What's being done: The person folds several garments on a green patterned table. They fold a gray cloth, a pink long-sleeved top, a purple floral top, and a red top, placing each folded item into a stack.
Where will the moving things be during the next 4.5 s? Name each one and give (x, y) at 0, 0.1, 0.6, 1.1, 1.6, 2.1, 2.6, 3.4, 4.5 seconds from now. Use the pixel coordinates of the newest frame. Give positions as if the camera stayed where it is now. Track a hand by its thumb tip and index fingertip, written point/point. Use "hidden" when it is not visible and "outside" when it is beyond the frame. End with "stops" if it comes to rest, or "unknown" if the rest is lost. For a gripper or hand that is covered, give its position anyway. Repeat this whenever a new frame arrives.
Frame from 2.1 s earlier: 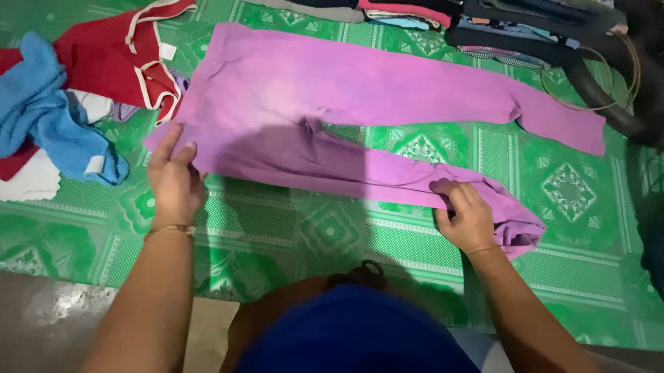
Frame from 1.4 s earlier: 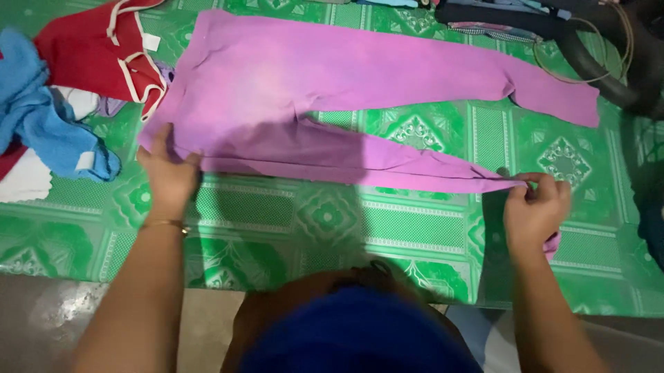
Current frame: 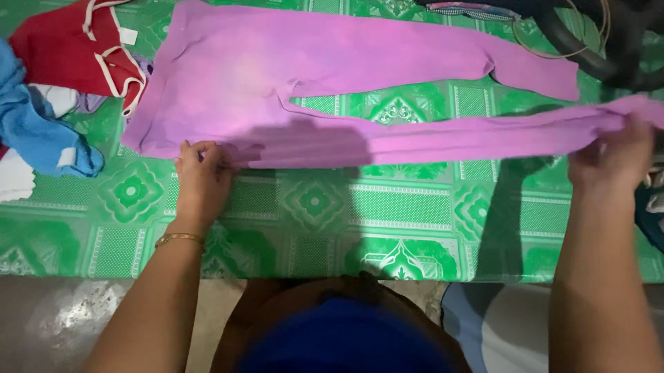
pink leggings: (327, 141) (329, 143) (330, 140) (332, 141) (332, 141) (321, 138) (313, 136) (303, 125) (328, 51)
left hand: (233, 168)/(223, 157) (233, 169)/(226, 157) (239, 170)/(229, 159) (238, 170)/(230, 159) (242, 169)/(233, 157) (181, 152)/(163, 137) (148, 149)/(137, 135) (132, 129)/(128, 102) (211, 43)/(204, 21)
right hand: (622, 126)/(615, 123) (585, 162)/(583, 151) (646, 139)/(631, 146) (601, 173)/(585, 169) (494, 159)/(513, 151) (445, 171)/(485, 144) (440, 148)/(488, 143) (476, 176)/(465, 153) (506, 64)/(516, 66)

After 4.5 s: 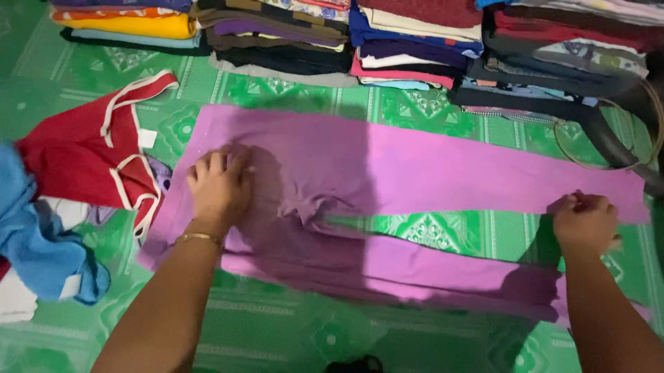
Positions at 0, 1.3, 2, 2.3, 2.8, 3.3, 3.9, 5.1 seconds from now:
pink leggings: (373, 176) (356, 235) (371, 254) (371, 279) (382, 275) (383, 261) (369, 247) (391, 253)
left hand: (251, 172)/(247, 149) (227, 110)/(224, 96) (234, 244)/(231, 227) (214, 277)/(206, 240) (225, 276)/(204, 242) (233, 280)/(206, 243) (235, 198)/(228, 171) (198, 159)/(174, 128)
right hand: (572, 199)/(582, 200) (561, 148)/(540, 149) (494, 277)/(506, 275) (468, 338)/(485, 326) (534, 306)/(600, 316) (541, 282)/(604, 276) (523, 212)/(530, 203) (606, 194)/(597, 187)

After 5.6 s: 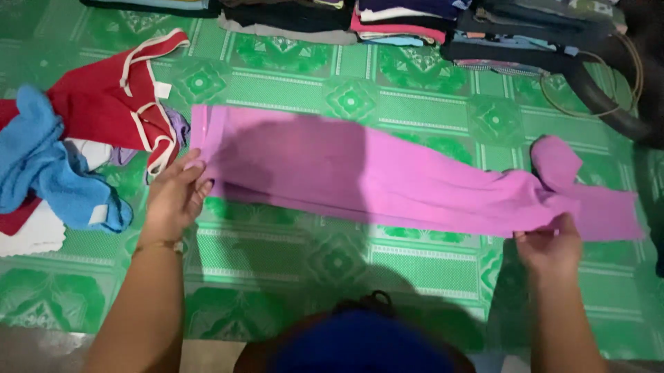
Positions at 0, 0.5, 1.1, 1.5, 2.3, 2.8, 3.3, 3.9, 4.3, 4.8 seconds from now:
left hand: (196, 166)/(198, 150) (189, 172)/(187, 155) (263, 171)/(258, 142) (252, 172)/(244, 144) (280, 175)/(274, 146) (284, 178)/(281, 150) stops
right hand: (563, 211)/(551, 209) (561, 215)/(553, 212) (548, 212)/(552, 221) (548, 203)/(547, 203) (556, 172)/(545, 171) (622, 193)/(608, 172) (619, 217)/(601, 203) (636, 201)/(626, 193) (613, 219)/(634, 217) (581, 190)/(590, 186)

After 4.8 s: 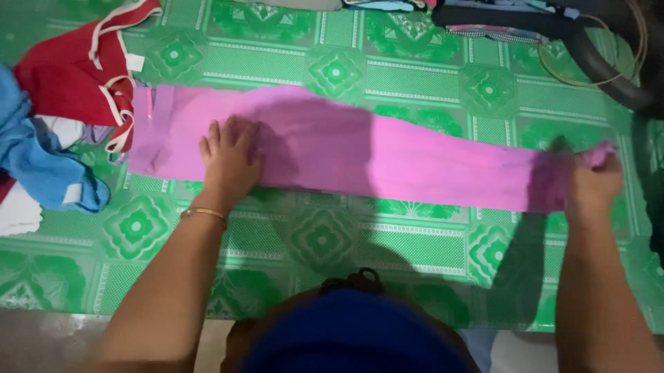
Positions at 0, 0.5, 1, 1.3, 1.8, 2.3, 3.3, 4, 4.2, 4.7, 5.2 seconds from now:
pink leggings: (358, 151) (314, 140) (306, 139) (306, 138) (295, 143) (290, 134) (279, 141) stops
left hand: (261, 151)/(254, 123) (318, 150)/(323, 140) (362, 151)/(354, 147) (355, 149)/(342, 139) (341, 113)/(348, 121) (308, 139)/(305, 131) (279, 179)/(283, 169) (281, 182)/(281, 171) (280, 179)/(279, 170) (281, 184)/(281, 171) (281, 186)/(278, 176)
right hand: (574, 162)/(584, 158) (408, 167)/(414, 150) (462, 172)/(495, 163) (469, 173)/(477, 173) (422, 113)/(433, 102) (403, 145)/(412, 133) (386, 197)/(389, 186) (389, 199)/(390, 191) (395, 193)/(400, 191) (400, 188)/(410, 178) (409, 195)/(418, 196)

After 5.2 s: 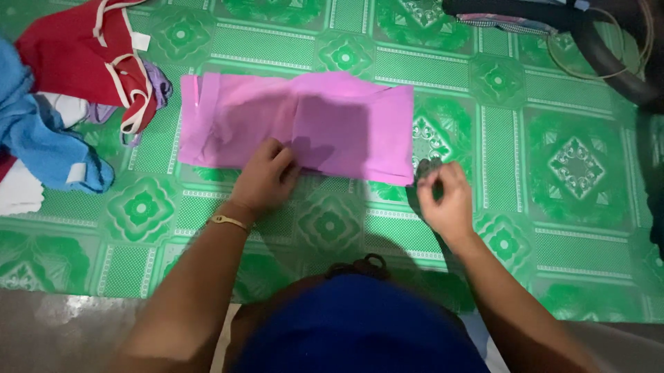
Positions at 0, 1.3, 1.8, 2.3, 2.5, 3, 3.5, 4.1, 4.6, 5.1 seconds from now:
pink leggings: (298, 124) (304, 101) (285, 111) (280, 114) (283, 118) (278, 111) (279, 101) stops
left hand: (296, 169)/(293, 158) (259, 88)/(284, 95) (237, 137)/(218, 104) (231, 173)/(236, 166) (232, 175)/(237, 163) (232, 75)/(239, 56) (228, 53)/(227, 47) (232, 57)/(230, 57) (229, 58)/(224, 58) (234, 49)/(228, 46)
right hand: (421, 180)/(430, 181) (302, 147)/(289, 123) (331, 169)/(324, 146) (334, 169)/(332, 160) (333, 174)/(326, 167) (333, 70)/(327, 50) (331, 52)/(333, 56) (333, 53)/(336, 57) (328, 56)/(330, 64) (327, 55)/(329, 59)

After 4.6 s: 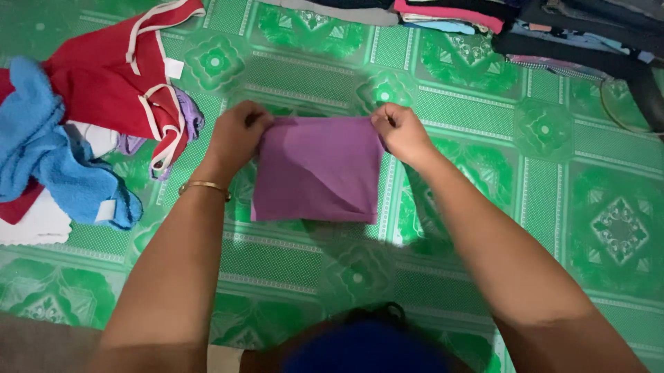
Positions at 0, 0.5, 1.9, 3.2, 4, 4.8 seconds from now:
pink leggings: (317, 170) (315, 165) (337, 174) (344, 180) (345, 180) (351, 164)
left hand: (270, 119)/(264, 116) (276, 109)/(269, 104) (303, 224)/(304, 195) (280, 217)/(279, 203) (269, 217)/(277, 201) (326, 158)/(324, 154)
right hand: (373, 118)/(374, 124) (373, 119)/(373, 120) (373, 181)/(373, 160) (391, 245)/(386, 238) (399, 252)/(378, 239) (391, 165)/(383, 154)

